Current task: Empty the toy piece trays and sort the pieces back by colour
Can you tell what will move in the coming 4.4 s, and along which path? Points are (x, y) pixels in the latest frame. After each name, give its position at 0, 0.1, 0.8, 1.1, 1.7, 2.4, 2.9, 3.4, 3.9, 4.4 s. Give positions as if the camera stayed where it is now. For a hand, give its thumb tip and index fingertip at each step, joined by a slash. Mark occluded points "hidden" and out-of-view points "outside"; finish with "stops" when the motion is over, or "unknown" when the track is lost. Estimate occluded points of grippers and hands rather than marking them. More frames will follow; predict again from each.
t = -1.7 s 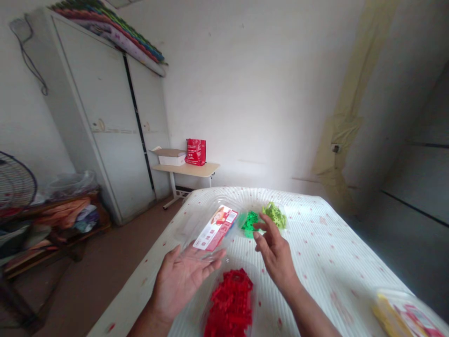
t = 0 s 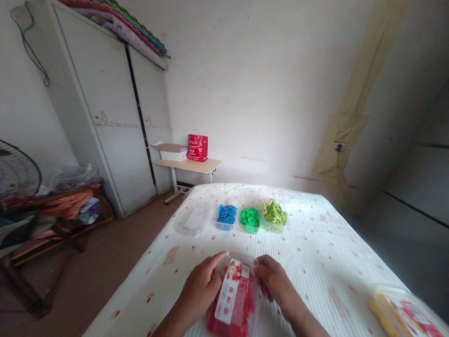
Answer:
clear tray of red pieces: (231, 303) (231, 304) (232, 304) (232, 304) (235, 303) (236, 305) (246, 313) (246, 313) (252, 281) (255, 273)
clear lid with red and white label: (233, 293) (233, 293) (233, 293) (233, 293) (235, 291) (236, 295) (245, 305) (246, 305) (251, 272) (253, 264)
left hand: (216, 276)/(227, 254) (217, 275)/(227, 254) (222, 268)/(225, 255) (222, 268)/(225, 255) (222, 266)/(222, 267) (226, 267)/(223, 267) (235, 276)/(236, 275) (236, 274)/(236, 273) (233, 264)/(228, 266) (239, 261)/(233, 275)
right hand: (257, 269)/(255, 267) (257, 268)/(257, 270) (259, 270)/(262, 271) (259, 270)/(260, 271) (249, 256)/(253, 262) (249, 257)/(254, 262) (247, 262)/(250, 265) (244, 260)/(249, 263) (270, 264)/(275, 277) (276, 274)/(279, 280)

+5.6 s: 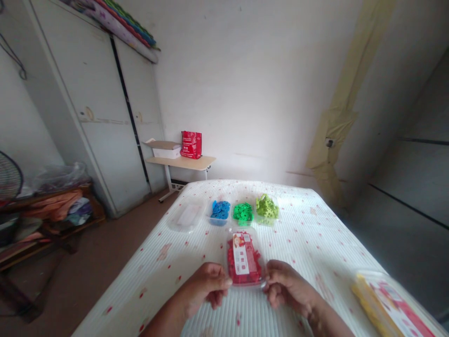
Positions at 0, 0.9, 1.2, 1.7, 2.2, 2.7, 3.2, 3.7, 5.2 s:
clear tray of red pieces: (243, 262) (243, 256) (252, 260) (283, 257) (359, 246) (352, 246) stops
clear lid with red and white label: (243, 256) (243, 249) (252, 253) (283, 251) (359, 241) (353, 242) (354, 243) stops
clear tray of blue pieces: (220, 212) (220, 212) (220, 212) (220, 212) (220, 212) (220, 212) (220, 212) (220, 212) (215, 272)
left hand: (231, 281)/(224, 288) (231, 276)/(226, 283) (239, 279)/(233, 287) (277, 279)/(272, 287) (274, 278)/(272, 286) (274, 280)/(272, 286) (274, 280)/(271, 285) (266, 273)/(264, 276) (185, 311)/(199, 272)
right hand: (266, 279)/(268, 278) (263, 273)/(266, 274) (274, 278)/(277, 279) (314, 275)/(308, 268) (385, 256)/(386, 258) (381, 262)/(385, 266) unknown

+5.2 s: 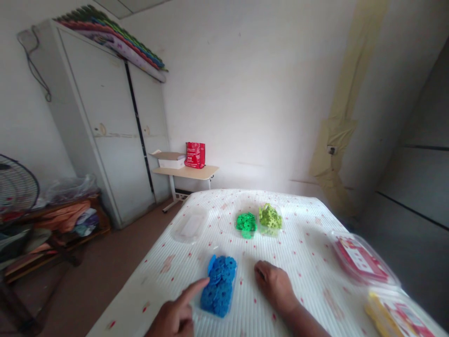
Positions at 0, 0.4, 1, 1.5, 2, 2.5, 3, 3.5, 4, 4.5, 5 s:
plain clear lid: (190, 226) (190, 226) (190, 225) (190, 225) (189, 225) (188, 226) (187, 226) (189, 220) (205, 257) (219, 274) (217, 278)
left hand: (188, 328)/(203, 286) (189, 242)/(190, 231) (195, 234)/(188, 221) (197, 237)/(189, 225) (194, 232)/(186, 224) (190, 228)/(187, 223) (191, 229)/(191, 222) (186, 226)/(188, 216) (183, 239)/(194, 240) (196, 282)/(186, 298) (196, 273)/(200, 265)
right hand: (261, 272)/(258, 278) (261, 272)/(258, 278) (261, 272)/(258, 278) (261, 272)/(258, 279) (261, 272)/(258, 278) (261, 272)/(258, 279) (261, 272)/(258, 279) (261, 272)/(258, 279) (254, 244)/(253, 234) (240, 242)/(238, 241) (236, 244)/(233, 245)

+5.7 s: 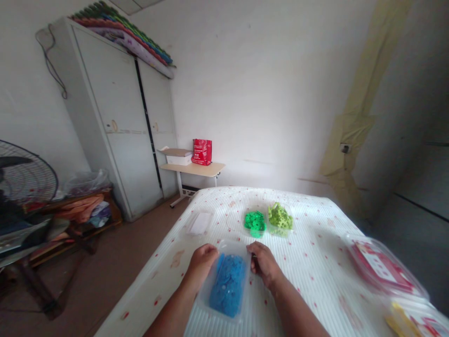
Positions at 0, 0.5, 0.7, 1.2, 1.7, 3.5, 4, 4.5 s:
clear tray of blue pieces: (228, 285) (228, 286) (228, 285) (228, 285) (227, 285) (343, 223) stops
plain clear lid: (227, 279) (227, 280) (227, 280) (226, 281) (225, 280) (344, 218) (345, 219) (346, 221)
left hand: (219, 252)/(218, 256) (220, 251)/(217, 257) (219, 252)/(215, 259) (211, 276)/(202, 284) (211, 274)/(209, 275) unknown
right hand: (249, 247)/(250, 252) (248, 244)/(252, 258) (248, 266)/(250, 276) (247, 287)/(250, 296) (245, 286)/(248, 293) (360, 223)/(364, 224) unknown

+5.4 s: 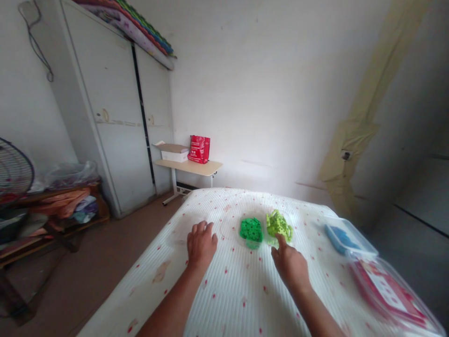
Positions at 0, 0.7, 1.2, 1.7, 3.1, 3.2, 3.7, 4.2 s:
clear tray of green pieces: (251, 231) (251, 245) (251, 273) (251, 329) (251, 329) (251, 329) (252, 336) outside
clear lid with brown and white label: (188, 228) (183, 234) (184, 233) (202, 230) (247, 318) stops
left hand: (214, 237)/(214, 225) (199, 237)/(194, 228) (192, 238)/(193, 226) (186, 237)/(192, 230) (224, 313)/(212, 329) (223, 312)/(219, 317) (228, 310)/(219, 322) (228, 313)/(219, 321)
right hand: (277, 249)/(276, 239) (257, 269)/(253, 259) unknown

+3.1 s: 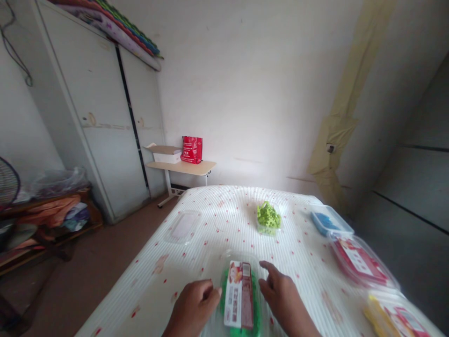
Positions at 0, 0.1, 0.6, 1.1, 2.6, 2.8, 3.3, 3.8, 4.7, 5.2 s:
clear tray of green pieces: (241, 301) (241, 301) (241, 303) (240, 304) (242, 304) (242, 304) (242, 304) (241, 307) (254, 303) (306, 267)
clear lid with brown and white label: (239, 294) (239, 295) (239, 295) (238, 296) (240, 295) (240, 295) (241, 296) (240, 298) (253, 294) (305, 259)
left hand: (218, 291)/(207, 305) (217, 290)/(214, 295) (222, 287)/(214, 299) (221, 290)/(213, 297) (222, 290)/(213, 297) (221, 290)/(214, 298) (217, 298)/(210, 314) (218, 317)/(210, 336) unknown
right hand: (264, 280)/(259, 265) (264, 280)/(259, 265) (261, 276)/(263, 289) (262, 277)/(265, 290) (249, 253)/(253, 259) (249, 252)/(254, 261) (263, 292)/(266, 303) (263, 307)/(267, 317) (280, 331)/(282, 331) (327, 285)/(326, 298)

